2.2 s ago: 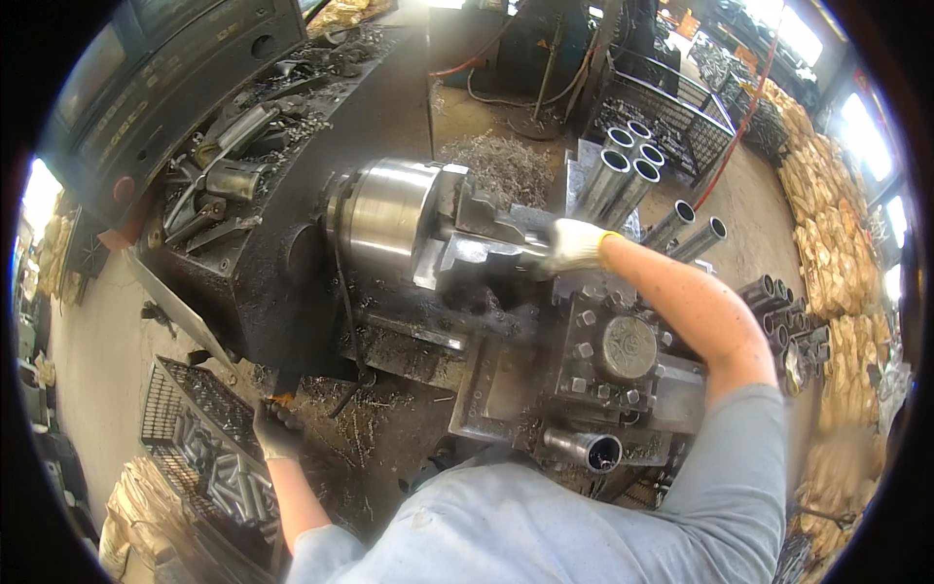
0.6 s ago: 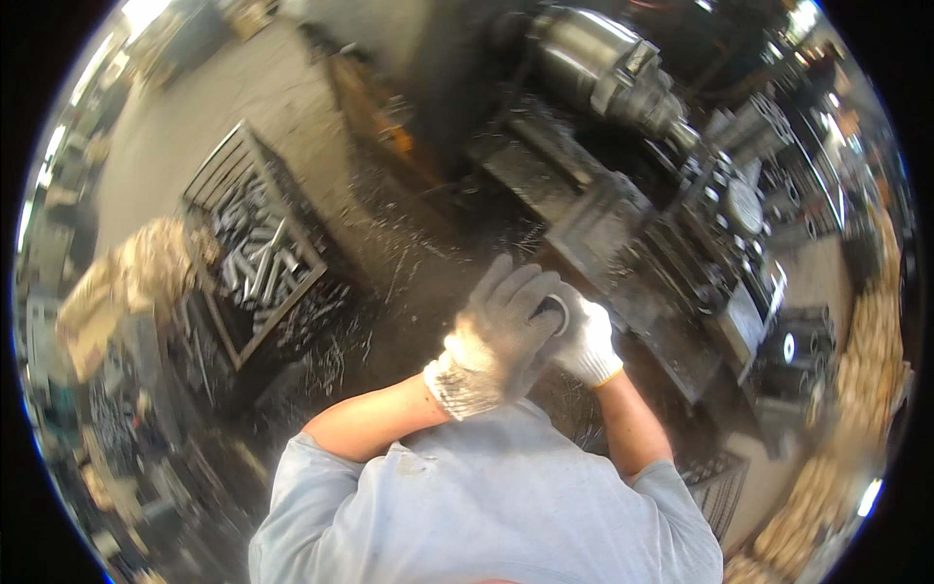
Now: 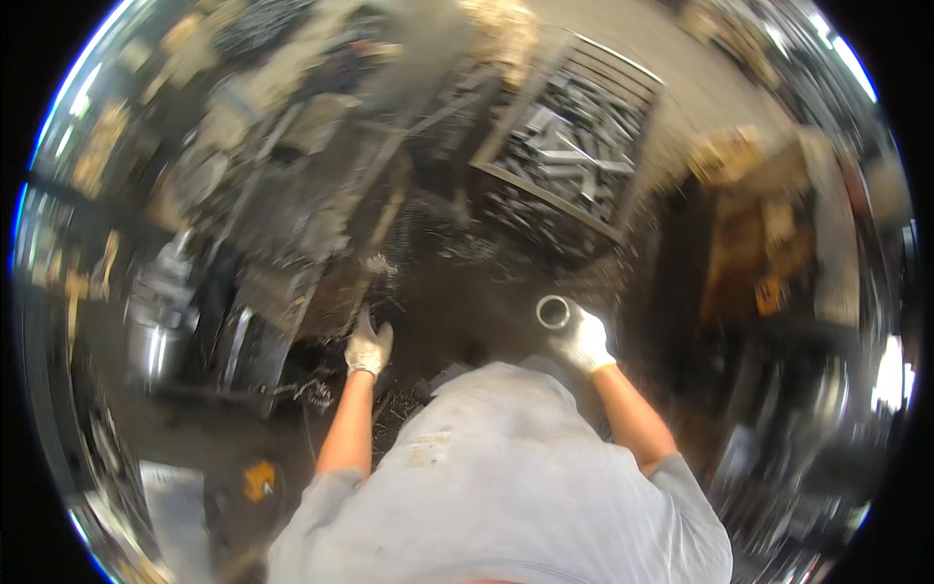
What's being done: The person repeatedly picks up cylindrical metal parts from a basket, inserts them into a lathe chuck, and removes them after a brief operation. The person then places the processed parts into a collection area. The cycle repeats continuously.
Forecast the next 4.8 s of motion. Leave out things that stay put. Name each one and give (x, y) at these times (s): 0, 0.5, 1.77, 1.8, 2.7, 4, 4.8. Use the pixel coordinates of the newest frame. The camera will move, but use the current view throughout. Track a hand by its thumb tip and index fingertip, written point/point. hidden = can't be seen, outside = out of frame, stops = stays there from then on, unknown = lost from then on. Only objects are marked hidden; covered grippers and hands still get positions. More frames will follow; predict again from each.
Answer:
flared steel tube: (553, 314) (308, 215) (291, 214) (291, 214) (291, 214) (291, 214) (228, 365)
flared steel tube: hidden (178, 244) (178, 244) (178, 244) (142, 120) (521, 157) hidden
steel half sleeve: hidden hidden hidden hidden (178, 121) (281, 344) (245, 373)
steel half sleeve: hidden hidden hidden hidden (187, 101) (278, 286) (247, 295)
left hand: (387, 328)/(377, 319) (321, 495)/(318, 508) (206, 383)/(192, 399) (207, 384)/(193, 400) (133, 309)/(116, 313) (250, 330)/(274, 309) (211, 362)/(226, 342)
right hand: (547, 333)/(555, 303) (321, 246)/(316, 224) (191, 238)/(181, 236) (196, 241)/(189, 238) (180, 138)/(181, 103) (535, 180)/(526, 156) (252, 305)/(257, 292)

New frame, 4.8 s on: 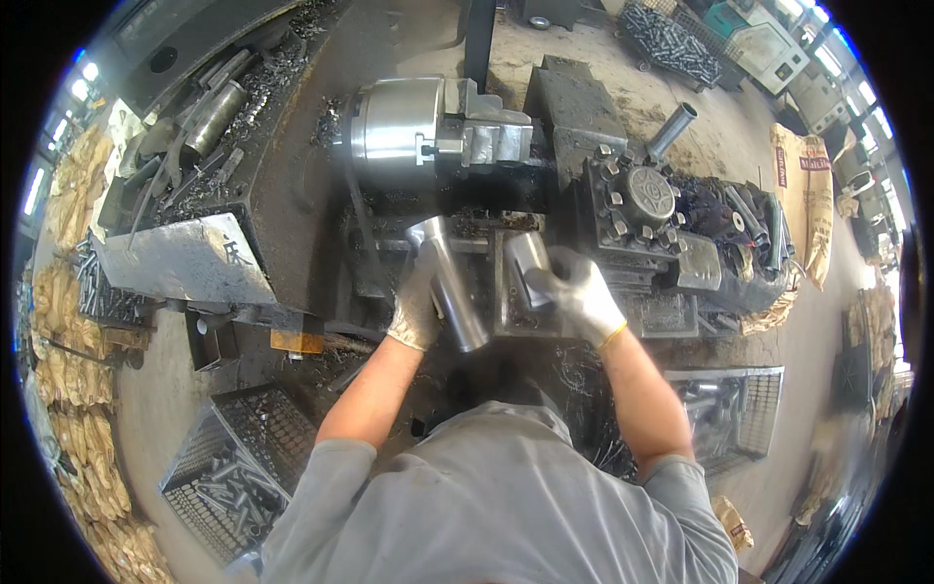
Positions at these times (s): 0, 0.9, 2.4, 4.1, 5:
flared steel tube: (448, 285) (592, 143) (528, 138) hidden hidden
left hand: (425, 241)/(453, 248) (529, 150)/(531, 137) (279, 362)/(264, 362) outside (235, 516)/(230, 508)
right hand: (522, 282)/(527, 268) (629, 156)/(619, 142) (638, 154)/(626, 127) (378, 521)/(373, 512) (262, 430)/(269, 435)

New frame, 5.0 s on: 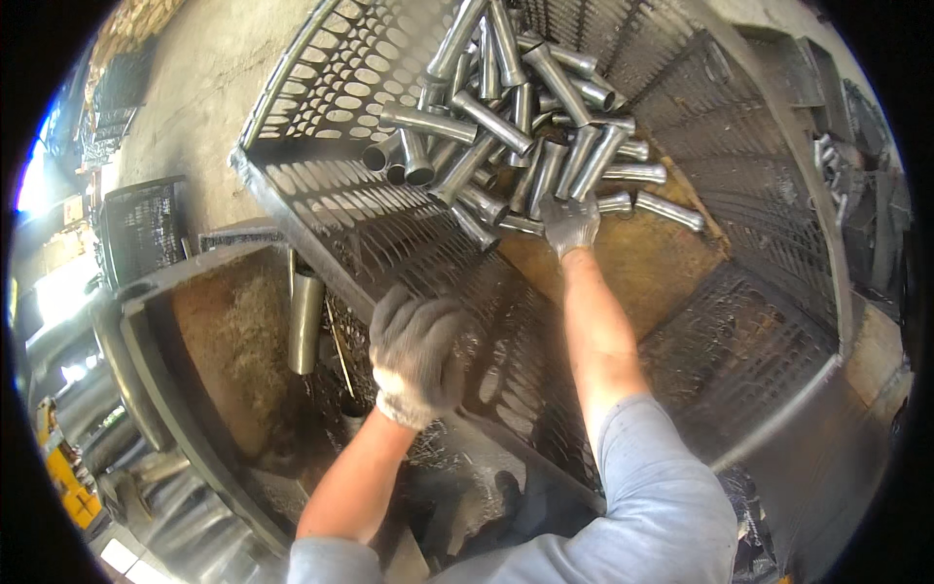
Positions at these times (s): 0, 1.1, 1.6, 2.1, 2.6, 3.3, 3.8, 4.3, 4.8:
flared steel tube: hidden (590, 554) outside outside outside outside stops
flared steel tube: hidden (599, 579) outside outside outside outside outside outside outside
steel half sleeve: hidden hidden hidden hidden hidden (276, 574) outside outside outside
left hand: (443, 347)/(460, 317) (530, 514)/(516, 428) outside outside outside outside outside outside outside
right hand: (589, 189)/(567, 186) outside outside outside outside (275, 582)/(263, 571) outside outside outside

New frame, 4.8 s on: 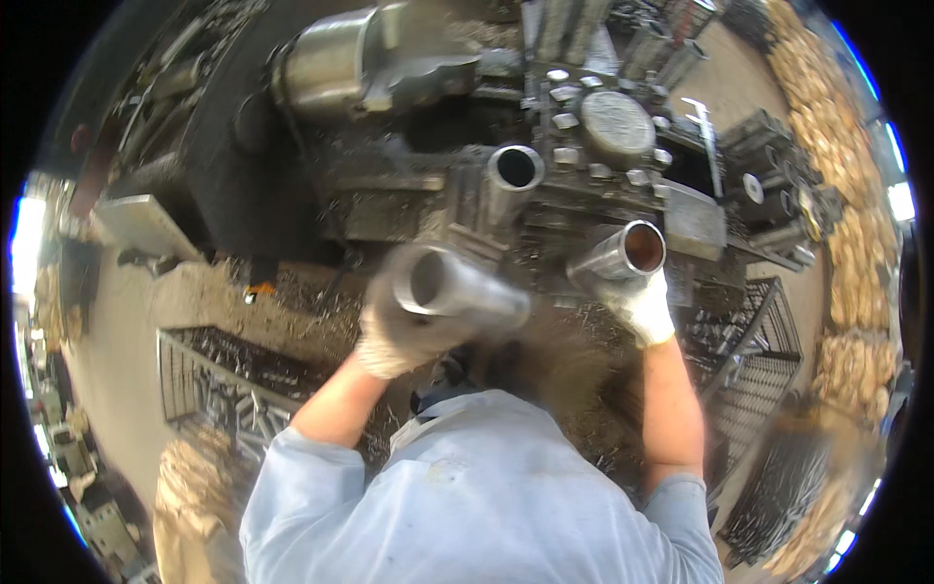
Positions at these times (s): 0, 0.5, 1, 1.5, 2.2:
flared steel tube: (455, 291) (267, 374) (353, 165) (507, 73) (495, 76)
steel half sleeve: (438, 314) (268, 385) (366, 211) hidden hidden
steel half sleeve: (476, 244) (456, 241) (352, 173) hidden hidden
left hand: (467, 318)/(437, 252) (216, 358)/(256, 327) (283, 227)/(344, 155) (320, 317)/(327, 311) (251, 308)/(263, 306)
right hand: (594, 278)/(602, 247) (498, 270)/(497, 245) (384, 245)/(409, 170) (538, 98)/(531, 74) (533, 73)/(527, 52)

